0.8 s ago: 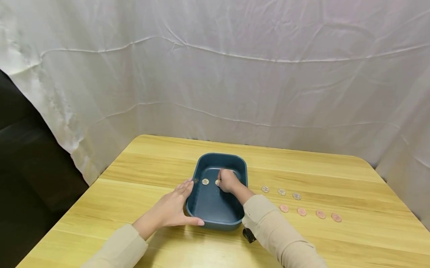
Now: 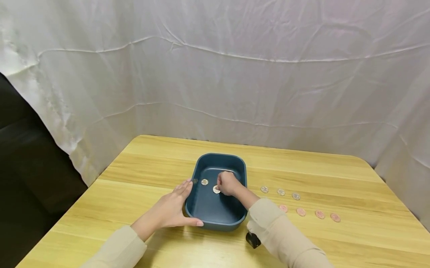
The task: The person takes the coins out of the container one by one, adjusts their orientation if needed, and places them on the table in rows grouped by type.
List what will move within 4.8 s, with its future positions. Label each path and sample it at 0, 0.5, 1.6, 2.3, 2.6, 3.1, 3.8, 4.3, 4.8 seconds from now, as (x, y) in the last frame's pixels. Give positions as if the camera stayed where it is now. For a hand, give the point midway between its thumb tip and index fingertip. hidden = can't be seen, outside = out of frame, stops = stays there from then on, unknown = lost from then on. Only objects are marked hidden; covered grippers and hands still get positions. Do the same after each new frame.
silver coin: (216, 189) (215, 190) (232, 188) (263, 191) (282, 189) (303, 191) (316, 196) stops
right hand: (220, 188) (218, 188) (237, 186) (267, 189) (285, 190) (308, 192) (322, 197) stops

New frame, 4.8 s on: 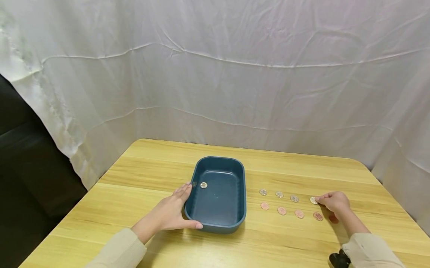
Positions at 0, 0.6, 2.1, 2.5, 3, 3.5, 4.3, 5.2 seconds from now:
right hand: (321, 201) (321, 202) (281, 181) (263, 184) (242, 184) (222, 181) (208, 178) (203, 185)

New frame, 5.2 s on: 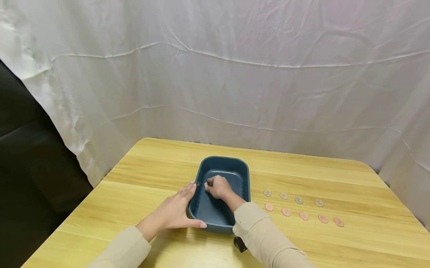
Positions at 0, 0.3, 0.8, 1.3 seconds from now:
silver coin: (207, 185) (208, 188) (209, 191) (211, 196)
right hand: (207, 185) (209, 188) (211, 192) (214, 195)

